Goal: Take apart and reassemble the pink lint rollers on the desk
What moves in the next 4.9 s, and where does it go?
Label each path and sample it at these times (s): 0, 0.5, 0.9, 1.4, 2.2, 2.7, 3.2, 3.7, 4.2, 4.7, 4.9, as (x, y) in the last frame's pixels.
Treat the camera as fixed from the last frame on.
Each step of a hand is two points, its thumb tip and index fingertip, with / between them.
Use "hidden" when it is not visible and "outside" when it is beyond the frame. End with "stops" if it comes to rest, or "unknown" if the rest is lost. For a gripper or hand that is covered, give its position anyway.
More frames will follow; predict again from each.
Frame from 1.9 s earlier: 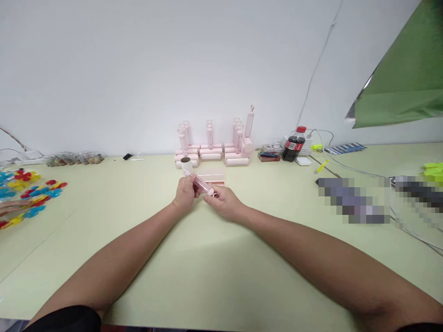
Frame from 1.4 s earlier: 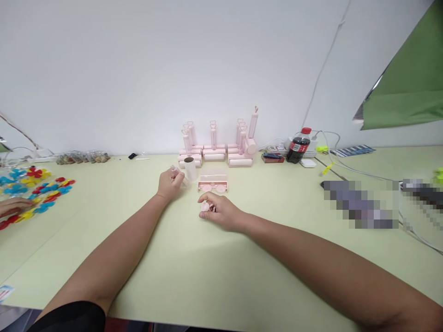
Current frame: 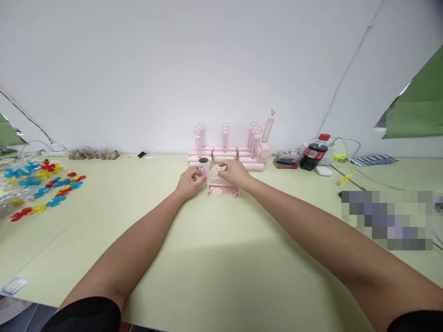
pink lint roller frame: (264, 148) (264, 148) (264, 148) (264, 147) (286, 153) (287, 197) (287, 201) (282, 199) (296, 194) (310, 187) (296, 192)
translucent roller cover: (264, 154) (264, 154) (264, 154) (262, 154) (278, 155) (273, 199) (275, 200) (271, 200) (280, 191) (260, 170) (259, 179)
white adhesive roll: hidden hidden hidden hidden hidden (274, 199) (276, 201) (272, 201) (281, 191) (297, 184) (283, 192)
clear roller handle: (268, 128) (268, 128) (268, 128) (268, 125) (313, 139) (328, 192) (320, 194) (317, 192) (336, 193) (336, 190) (336, 189)
small pink handle plug: hidden hidden hidden hidden hidden (346, 190) (331, 192) (329, 190) (351, 195) (347, 190) (346, 189)
left hand: (204, 177)/(200, 180) (205, 181)/(199, 178) (204, 183)/(200, 180) (200, 176)/(193, 170) (220, 183)/(217, 184) (279, 203)/(273, 201) (264, 180)/(263, 178) (243, 178)/(241, 180) (292, 194)/(279, 185) (258, 180)/(256, 163) (253, 186)/(257, 171)
right hand: (220, 173)/(218, 168) (237, 178)/(237, 171) (239, 177)/(239, 172) (267, 139)/(262, 136) (284, 150)/(284, 143) (288, 197)/(282, 180) (284, 193)/(280, 184) (281, 195)/(277, 184) (298, 194)/(298, 176) (314, 184)/(315, 172) (296, 192)/(294, 178)

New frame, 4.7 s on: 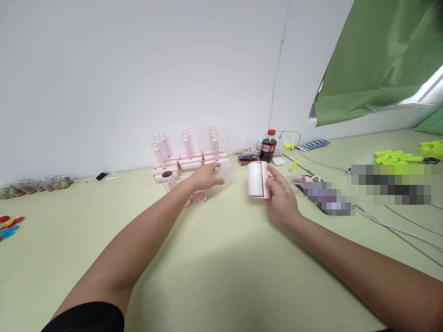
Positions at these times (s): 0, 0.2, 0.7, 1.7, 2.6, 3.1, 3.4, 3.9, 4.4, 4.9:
pink lint roller frame: (265, 181) (254, 188) (255, 189) (229, 197) (235, 229) (235, 233) (238, 236) (239, 225) (251, 205) (255, 228)
translucent roller cover: (224, 172) (226, 180) (225, 180) (220, 183) stops
white adhesive roll: (255, 179) (245, 189) (246, 190) (218, 199) (229, 225) (229, 226) (231, 229) (214, 205) (222, 202) (227, 208)
round pink end cap: hidden hidden hidden hidden hidden hidden hidden (210, 202) (228, 193) (241, 206)
clear roller handle: (280, 181) (281, 179) (281, 180) (245, 197) hidden hidden hidden hidden hidden hidden
small pink handle plug: (291, 178) (291, 177) (291, 177) (262, 194) hidden hidden hidden hidden hidden hidden
left hand: (224, 182)/(220, 165) (222, 188)/(224, 172) (223, 184)/(220, 168) (229, 206)/(220, 192) (235, 225)/(237, 215) (235, 228)/(240, 220) (238, 232)/(239, 223) (229, 215)/(221, 201) (227, 214)/(221, 193) (227, 219)/(227, 198)
right hand: (267, 177)/(268, 165) (254, 187)/(253, 174) (252, 188)/(251, 174) (237, 210)/(244, 179) (236, 224)/(237, 228) (238, 228)/(240, 236) (240, 231)/(243, 237) (236, 226)/(235, 220) (240, 224)/(240, 220) (244, 208)/(233, 200)

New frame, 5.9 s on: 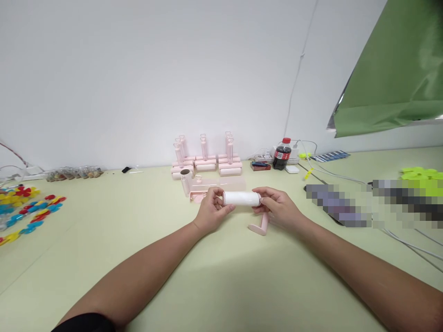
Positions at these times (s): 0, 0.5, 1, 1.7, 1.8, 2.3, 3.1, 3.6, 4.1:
white adhesive roll: (242, 198) (241, 197) (241, 197) (242, 205) (242, 205) (244, 198) (229, 194) (241, 199) (242, 191)
round pink end cap: (260, 199) (259, 197) (259, 195) (258, 203) (257, 203) (261, 197) (242, 217) (242, 217) hidden
round pink end cap: (224, 198) (222, 198) (223, 200) (224, 209) (224, 209) (224, 202) (222, 210) (227, 209) (232, 209)
left hand: (234, 206)/(223, 195) (234, 205)/(220, 196) (236, 208)/(221, 198) (236, 217)/(225, 209) (236, 217)/(224, 208) (231, 210)/(226, 199) (222, 191)/(220, 194) (241, 214)/(245, 199) (233, 212)/(240, 205)
right hand: (258, 202)/(252, 193) (257, 199)/(252, 190) (257, 193)/(258, 191) (257, 202)/(251, 197) (256, 202)/(250, 196) (258, 198)/(252, 190) (250, 213)/(245, 217) (252, 200)/(248, 188) (249, 198)/(247, 195)

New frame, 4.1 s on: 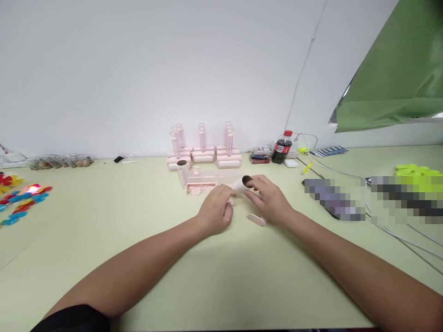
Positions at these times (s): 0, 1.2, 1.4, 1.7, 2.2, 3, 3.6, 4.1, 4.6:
pink lint roller frame: (259, 219) (266, 209) (258, 208) (252, 205) (246, 217) (245, 217) (243, 211) (242, 181) (241, 190)
white adhesive roll: (242, 184) (251, 170) stops
round pink end cap: (230, 202) hidden hidden hidden hidden hidden hidden (230, 193) (230, 193)
clear roller handle: hidden (278, 214) (266, 213) (263, 207) (258, 216) (256, 216) (256, 214) (231, 221) (227, 217)
left hand: (231, 205)/(239, 199) (238, 215)/(245, 205) (238, 215)/(245, 205) (235, 205)/(241, 200) (250, 214)/(248, 219) (250, 211)/(245, 215) (246, 209)/(238, 214) (232, 180)/(226, 187) (229, 196)/(227, 191)
right hand: (248, 191)/(246, 189) (271, 219)/(285, 220) (267, 216)/(278, 216) (259, 214)/(264, 211) (254, 223)/(252, 217) (251, 224)/(247, 220) (253, 219)/(254, 220) (235, 225)/(233, 222) (229, 221)/(230, 217)

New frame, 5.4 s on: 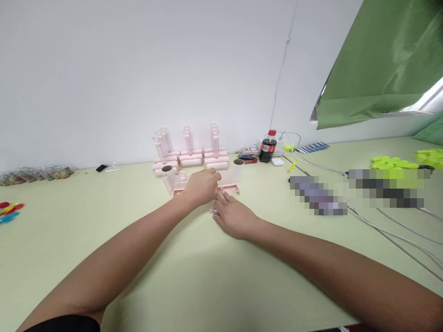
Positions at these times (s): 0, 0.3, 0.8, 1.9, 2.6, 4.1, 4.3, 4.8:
clear roller handle: (214, 211) (218, 210) (225, 209) (223, 219) (248, 180) (242, 180) stops
small pink handle plug: hidden hidden (238, 218) (239, 219) (256, 179) hidden hidden hidden
left hand: (213, 184)/(217, 183) (221, 215)/(227, 211) (214, 204)/(212, 216) (233, 224)/(228, 225) (230, 224)/(230, 220) (231, 227)/(232, 227) stops
right hand: (214, 215)/(215, 211) (215, 217)/(207, 208) (227, 222)/(230, 216) (225, 222)/(220, 216) (246, 178)/(247, 181) (226, 177)/(227, 176) (224, 177)/(225, 175) (226, 174)/(222, 173)

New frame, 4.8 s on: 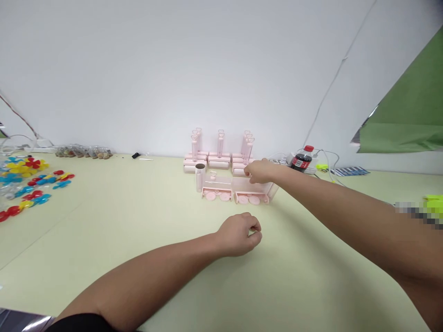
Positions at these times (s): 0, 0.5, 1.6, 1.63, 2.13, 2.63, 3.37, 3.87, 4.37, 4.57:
small pink handle plug: hidden (242, 177) (254, 179) stops
pink lint roller: (241, 167) (241, 167) (243, 167) (243, 167) (249, 158) (246, 192) (289, 202) (282, 204) (276, 207) (275, 206)
translucent roller cover: (239, 172) hidden (243, 173) (243, 173) (248, 163) (238, 201) (245, 208) (248, 209) (245, 205) (244, 205)
right hand: (253, 182)/(248, 179) (239, 181)/(237, 175) (235, 169)/(238, 153) (235, 169)/(239, 153) (240, 157)/(244, 142) (263, 197)/(259, 164) (313, 187)/(284, 186) (299, 190)/(275, 191) (289, 193)/(274, 195) (287, 194)/(273, 194)

